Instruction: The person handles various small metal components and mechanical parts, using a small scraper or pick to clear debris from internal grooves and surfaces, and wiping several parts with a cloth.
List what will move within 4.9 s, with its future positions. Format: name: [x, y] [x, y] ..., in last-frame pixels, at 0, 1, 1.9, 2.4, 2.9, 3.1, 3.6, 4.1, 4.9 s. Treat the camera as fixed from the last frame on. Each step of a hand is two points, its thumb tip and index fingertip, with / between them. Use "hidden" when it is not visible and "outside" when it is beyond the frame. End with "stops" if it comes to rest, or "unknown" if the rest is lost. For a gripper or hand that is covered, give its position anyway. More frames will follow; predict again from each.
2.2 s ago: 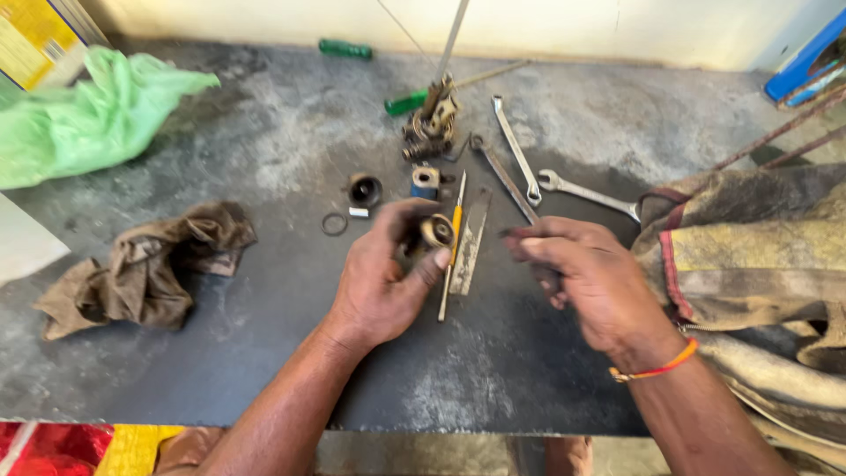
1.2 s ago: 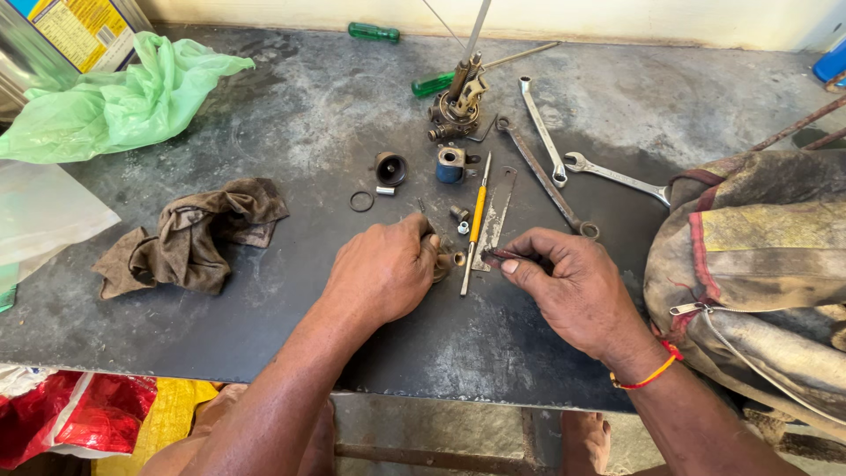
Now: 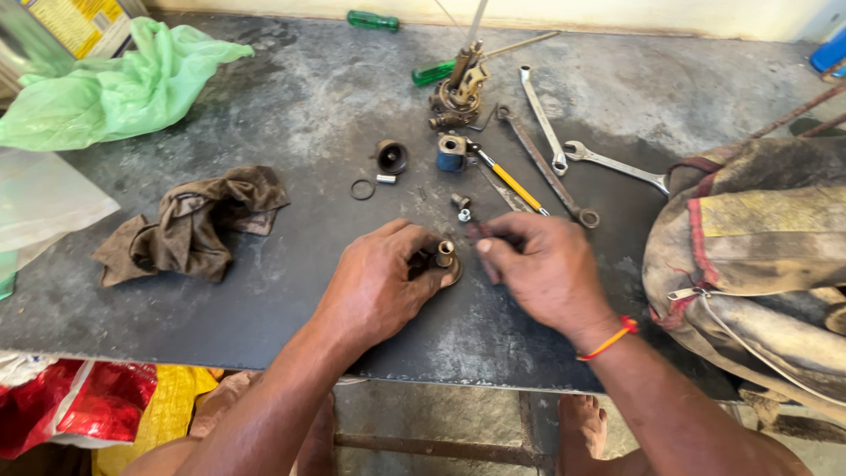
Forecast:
folded piece of dark sandpaper: [485, 253] [452, 232] [464, 275] [471, 244] [470, 246] [465, 239] [468, 257] [453, 240] [463, 279]
left hand: [451, 278]/[438, 253] [452, 263]/[441, 245] [451, 263]/[436, 249] [445, 290]/[439, 247] [447, 284]/[446, 243] [448, 284]/[450, 237] [450, 280]/[435, 245] stops
right hand: [480, 241]/[475, 239] [460, 232]/[458, 221] [460, 257]/[468, 253] [478, 241]/[471, 231] [470, 241]/[466, 230] [468, 240]/[464, 224] [463, 245]/[462, 232] [462, 249]/[460, 237] [461, 254]/[463, 240]

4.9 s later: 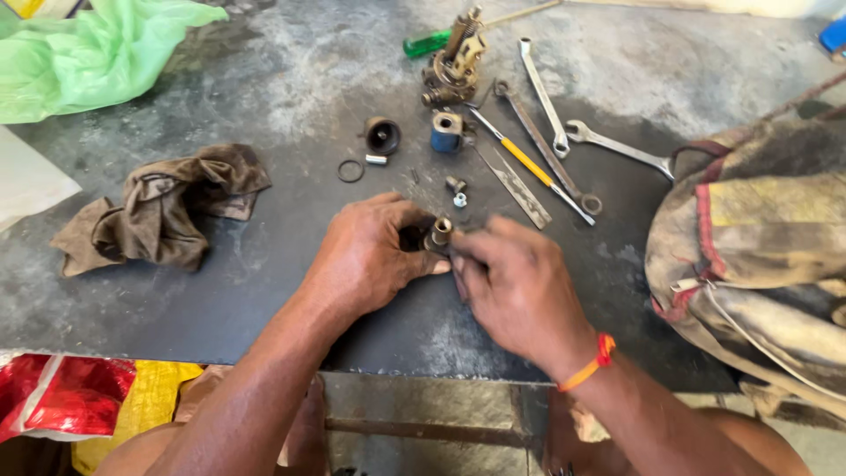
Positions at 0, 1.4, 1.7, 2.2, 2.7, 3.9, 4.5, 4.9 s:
brass valve stem with round flange: [439, 237] [442, 236] [445, 235] [449, 237] [452, 234] stops
folded piece of dark sandpaper: [459, 268] [524, 229] [516, 241] [486, 237] [472, 232] [475, 243] [482, 230] [475, 248]
left hand: [440, 268]/[430, 229] [442, 274]/[421, 232] [434, 268]/[431, 233] [445, 271]/[434, 221] [450, 269]/[435, 232] [455, 268]/[436, 236] [457, 276]/[456, 229] [457, 265]/[449, 226]
right hand: [456, 242]/[458, 227] [524, 240]/[517, 227] [514, 241]/[501, 225] [480, 221]/[469, 225] [468, 224]/[466, 215] [475, 240]/[478, 232] [473, 231]/[467, 217] [477, 230]/[470, 221]

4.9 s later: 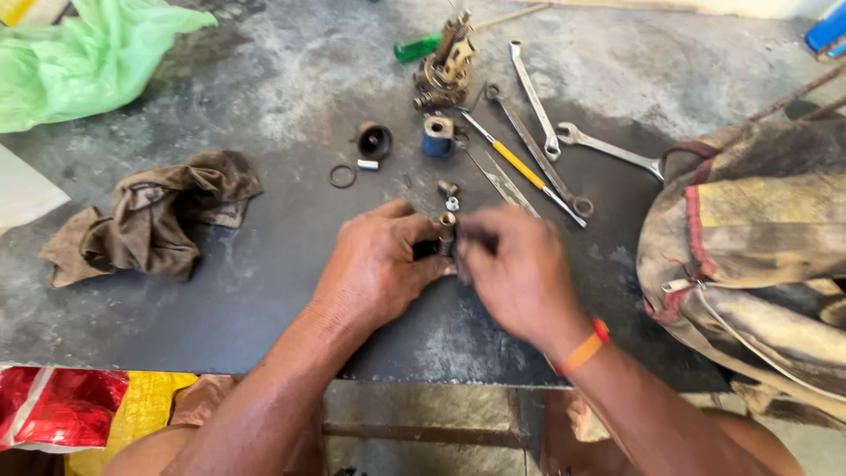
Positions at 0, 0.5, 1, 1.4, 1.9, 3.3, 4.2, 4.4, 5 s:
brass valve stem with round flange: [446, 233] [450, 231] [450, 237] [448, 236] [448, 241] [449, 230] [459, 245] [452, 238] [477, 244]
folded piece of dark sandpaper: [467, 251] [468, 233] [465, 261] [465, 265] [518, 225] [516, 214] [509, 229] [478, 242] [512, 258]
left hand: [448, 269]/[440, 229] [451, 271]/[440, 235] [444, 269]/[442, 237] [443, 272]/[442, 234] [453, 273]/[445, 228] [452, 269]/[460, 231] [448, 217]/[456, 221] [452, 210]/[461, 220] [473, 202]/[475, 222]
right hand: [468, 233]/[461, 224] [466, 236]/[456, 229] [469, 241]/[467, 231] [466, 254]/[462, 240] [520, 227]/[505, 208] [528, 211]/[519, 191] [511, 221]/[512, 205] [480, 260]/[485, 242] [487, 272]/[503, 224]

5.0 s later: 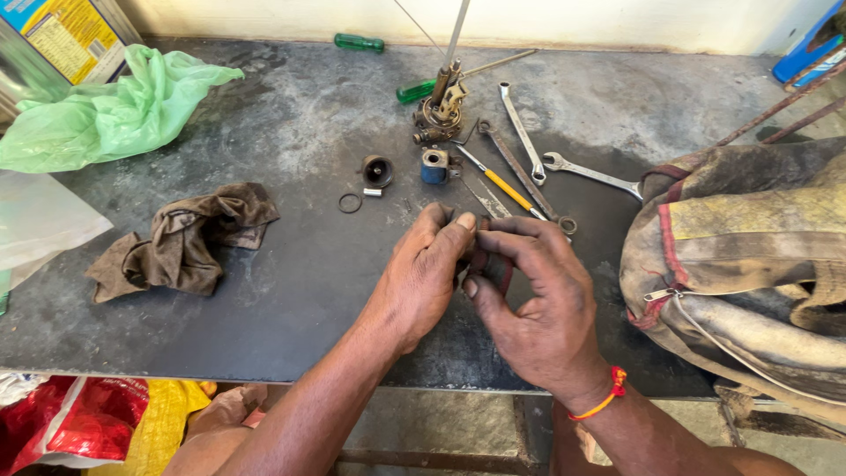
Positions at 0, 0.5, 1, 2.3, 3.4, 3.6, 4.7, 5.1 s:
brass valve stem with round flange: [468, 259] [483, 237] [446, 216] [441, 265] [440, 251] [418, 224] [460, 232] [463, 238]
folded piece of dark sandpaper: [496, 268] [513, 242] [518, 218] [479, 237] [486, 241] [459, 240] [529, 233] [486, 260]
left hand: [463, 221]/[466, 239] [478, 198]/[480, 194] [438, 170]/[439, 200] [447, 239]/[459, 244] [462, 256]/[474, 251] [430, 230]/[443, 215] [473, 230]/[477, 212] [468, 203]/[483, 212]
right hand: [476, 282]/[486, 238] [489, 249]/[493, 205] [500, 241]/[521, 180] [501, 223]/[500, 215] [504, 218]/[518, 186] [483, 268]/[473, 242] [539, 209]/[550, 192] [491, 236]/[496, 220]

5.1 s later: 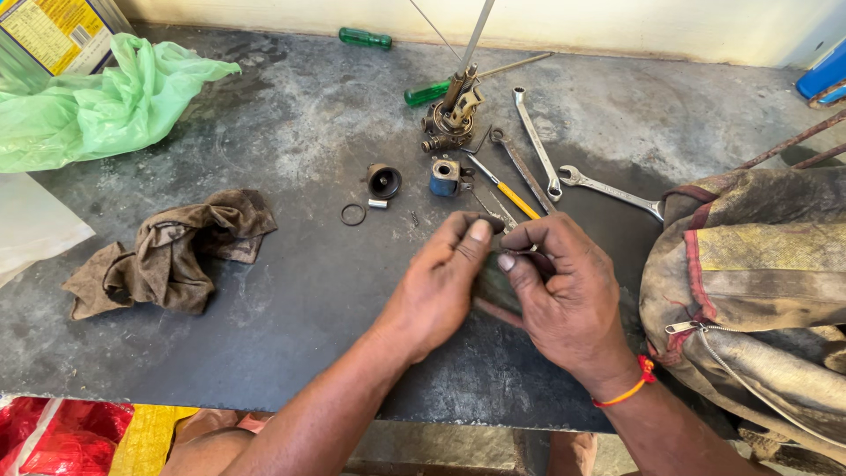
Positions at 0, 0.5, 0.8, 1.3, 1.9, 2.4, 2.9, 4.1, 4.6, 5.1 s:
brass valve stem with round flange: [474, 261] [478, 268] [461, 248] [470, 247] [466, 249] [483, 247] [485, 251] [514, 272] [494, 254] [498, 257]
folded piece of dark sandpaper: [500, 286] [512, 281] [498, 242] [504, 258] [510, 267] [511, 269] [506, 271] [531, 339] [493, 316] [487, 319]
left hand: [483, 225]/[497, 232] [499, 285]/[504, 229] [484, 256]/[482, 202] [481, 275]/[483, 197] [478, 283]/[482, 229] [492, 267]/[494, 237] [495, 278]/[490, 251] [512, 286]/[536, 239] [494, 258]/[496, 247] [489, 248]/[475, 255]
right hand: [505, 259]/[512, 243] [505, 253]/[524, 227] [488, 275]/[501, 255] [498, 272]/[500, 244] [494, 284]/[492, 250] [496, 282]/[498, 257] [483, 282]/[491, 272] [527, 296]/[485, 289] [492, 291]/[491, 282] [485, 290]/[485, 313]

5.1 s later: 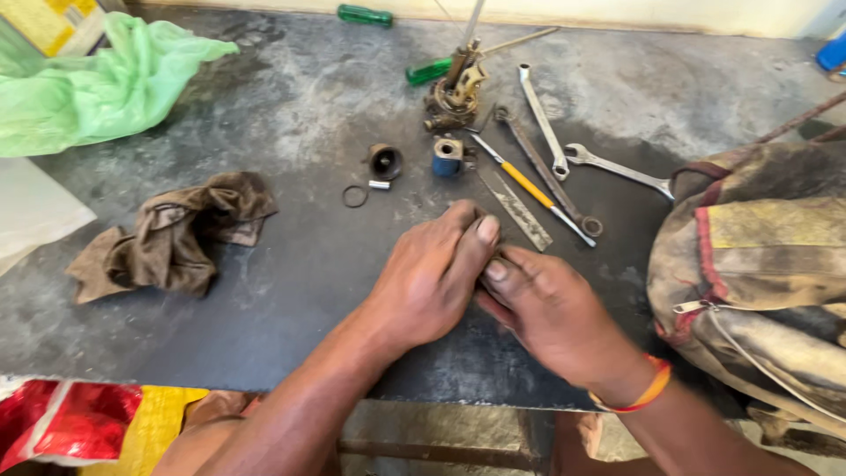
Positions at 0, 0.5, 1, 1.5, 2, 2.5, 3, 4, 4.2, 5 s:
brass valve stem with round flange: [502, 236] [505, 239] [508, 246] [510, 252] [505, 232] [506, 233] [507, 244] stops
folded piece of dark sandpaper: [490, 300] [506, 293] [513, 291] [517, 284] [565, 256] [547, 252] [539, 267] [520, 266] [517, 278] [516, 271]
left hand: [493, 226]/[479, 235] [502, 205]/[493, 218] [507, 209]/[486, 230] [504, 206]/[489, 229] [479, 189]/[488, 196] [492, 192]/[482, 205] [494, 204]/[481, 216] [478, 202]/[479, 247] [480, 208]/[473, 229] [492, 213]/[489, 217]
right hand: [488, 270]/[489, 294] [495, 272]/[509, 279] [518, 264]/[531, 278] [522, 269]/[533, 298] [567, 257]/[546, 237] [540, 258]/[551, 226] [532, 264]/[543, 235] [515, 265]/[522, 242] [515, 249]/[510, 244] [520, 266]/[527, 249]

